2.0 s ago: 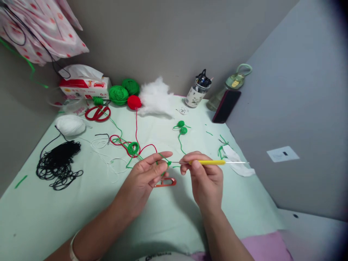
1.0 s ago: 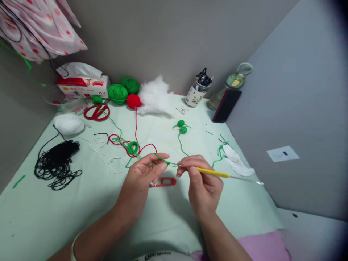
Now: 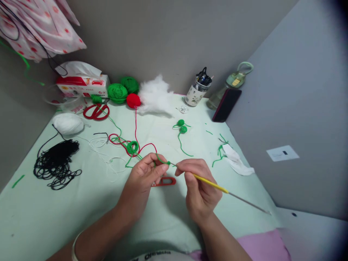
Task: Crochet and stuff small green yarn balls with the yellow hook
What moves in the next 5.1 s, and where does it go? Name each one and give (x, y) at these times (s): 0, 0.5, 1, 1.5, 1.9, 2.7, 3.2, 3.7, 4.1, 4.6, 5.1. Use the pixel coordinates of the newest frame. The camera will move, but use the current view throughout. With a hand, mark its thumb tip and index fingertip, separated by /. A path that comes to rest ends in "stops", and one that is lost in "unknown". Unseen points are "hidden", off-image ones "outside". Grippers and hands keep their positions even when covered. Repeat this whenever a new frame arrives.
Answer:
yellow crochet hook: (211, 183) (209, 166) (206, 195) (207, 159) (181, 206) (207, 167) (189, 205) (183, 203) (202, 168) (192, 205) (203, 175)
small green crochet piece: (168, 164) (169, 165) (171, 166) (170, 167) (170, 168) (166, 168) (167, 170) (168, 171) (169, 173) (167, 169) (171, 171)
left hand: (169, 163)/(166, 162) (170, 164)/(166, 165) (171, 165)/(168, 165) (169, 163)/(166, 146) (171, 165)/(165, 146) (169, 166)/(170, 152) (169, 165)/(169, 150) (172, 168)/(173, 154) (170, 169)/(173, 156) (168, 166)/(167, 149) (173, 169)/(174, 156)
right hand: (187, 171)/(178, 168) (191, 162)/(182, 164) (181, 175)/(174, 169) (191, 160)/(182, 164) (172, 180)/(160, 174) (187, 164)/(178, 165) (173, 179)/(163, 173) (171, 175)/(162, 169) (184, 165)/(176, 167) (172, 180)/(162, 173) (179, 170)/(170, 167)

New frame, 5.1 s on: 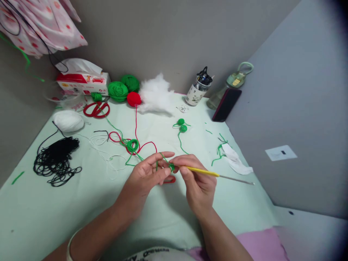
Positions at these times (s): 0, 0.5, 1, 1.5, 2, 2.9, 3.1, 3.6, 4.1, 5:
yellow crochet hook: (204, 172) (207, 163) (200, 193) (203, 169) (210, 161) (206, 164) (201, 176) (203, 165) (203, 188) (203, 178)
left hand: (175, 166)/(175, 154) (172, 164)/(172, 152) (170, 162)/(169, 150) (174, 166)/(175, 156) (168, 161)/(170, 154) (172, 163)/(173, 154) (173, 164)/(172, 153) (171, 163)/(172, 154) stops
right hand: (180, 168)/(172, 164) (190, 161)/(180, 161) (178, 174)/(168, 169) (182, 165)/(174, 163) (190, 161)/(182, 161) (186, 164)/(176, 164) (176, 169)/(168, 164) (185, 161)/(177, 162) (178, 173)/(168, 169) (182, 168)/(174, 162)

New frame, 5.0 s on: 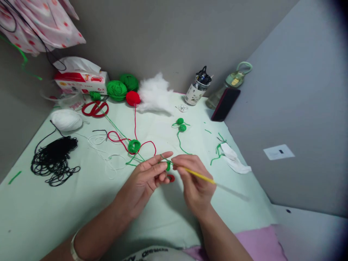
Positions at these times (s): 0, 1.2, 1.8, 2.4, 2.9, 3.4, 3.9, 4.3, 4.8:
yellow crochet hook: (202, 177) (200, 156) (198, 154) (194, 152) (193, 152) (198, 156) (206, 162) (186, 200) (200, 168)
small green crochet piece: (168, 165) (169, 166) (170, 167) (175, 167) (170, 164) (169, 164) (166, 167) (168, 164) (169, 166)
left hand: (169, 161)/(171, 153) (168, 162)/(168, 149) (169, 163)/(169, 152) (169, 166)/(172, 156) (163, 160)/(162, 150) (168, 163)/(167, 152) (166, 163)/(166, 153) (168, 164)/(170, 152) (171, 164)/(171, 150)
right hand: (181, 167)/(173, 161) (188, 155)/(180, 159) (188, 153)/(181, 158) (191, 151)/(185, 158) (188, 151)/(182, 157) (187, 155)/(181, 158) (189, 160)/(180, 161) (175, 175)/(165, 169) (177, 166)/(169, 163)

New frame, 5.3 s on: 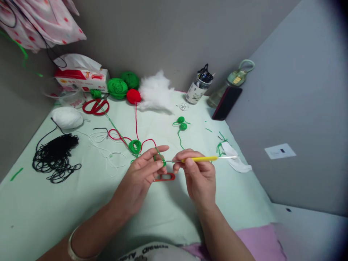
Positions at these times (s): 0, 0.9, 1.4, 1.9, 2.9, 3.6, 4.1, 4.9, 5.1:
yellow crochet hook: (203, 159) (202, 164) (209, 162) (202, 156) (209, 164) (177, 197) (205, 159) (205, 163) (198, 163)
right hand: (185, 159)/(178, 159) (182, 162)/(174, 161) (186, 160)/(177, 159) (188, 159)/(178, 160) (185, 161)/(177, 159) (172, 173)/(162, 167) (186, 159)/(178, 158) (182, 160)/(174, 158) (181, 159)/(173, 159)

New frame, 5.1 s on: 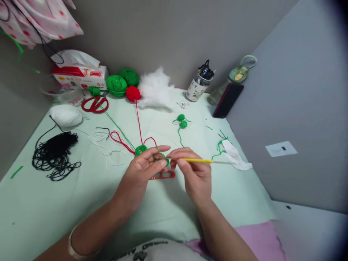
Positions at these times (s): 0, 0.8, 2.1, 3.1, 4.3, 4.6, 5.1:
yellow crochet hook: (198, 161) (209, 167) (190, 195) (208, 156) (198, 162) (205, 159) (204, 159)
small green crochet piece: (167, 162) (165, 160) (165, 158) (163, 156) (166, 164) (164, 162) (163, 161)
right hand: (181, 157)/(173, 157) (184, 161)/(174, 158) (173, 170)/(162, 163) (186, 155)/(178, 155) (180, 159)/(171, 158) (185, 160)/(174, 159) (183, 159)/(174, 159)

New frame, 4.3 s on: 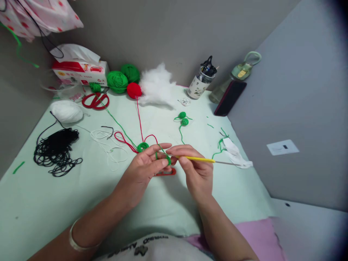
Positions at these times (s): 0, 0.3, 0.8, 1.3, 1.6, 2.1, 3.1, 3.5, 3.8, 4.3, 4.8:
yellow crochet hook: (200, 159) (207, 156) (206, 156) (201, 167) (195, 157) (203, 154) (197, 179) (193, 181) (192, 190) (197, 159) (199, 147)
small green crochet piece: (168, 161) (166, 159) (165, 158) (164, 155) (167, 159) (166, 158) (163, 157) (163, 158) (166, 158) (167, 160) (166, 161)
left hand: (171, 158)/(172, 146) (166, 155)/(166, 144) (167, 156)/(169, 146) (165, 153)/(169, 145) (168, 157)/(169, 147) (165, 156)/(165, 147) (164, 156)/(163, 146) (166, 159)/(164, 146) (167, 156)/(171, 144) (171, 160)/(171, 146) (169, 159)/(174, 149)
right hand: (182, 156)/(173, 155) (187, 157)/(176, 156) (185, 156)/(176, 156) (181, 158)/(174, 154) (180, 154)/(173, 152) (188, 153)/(178, 154) (175, 166)/(164, 163) (172, 168)/(164, 160) (172, 170)/(167, 162) (179, 156)/(173, 156) (190, 147)/(183, 152)

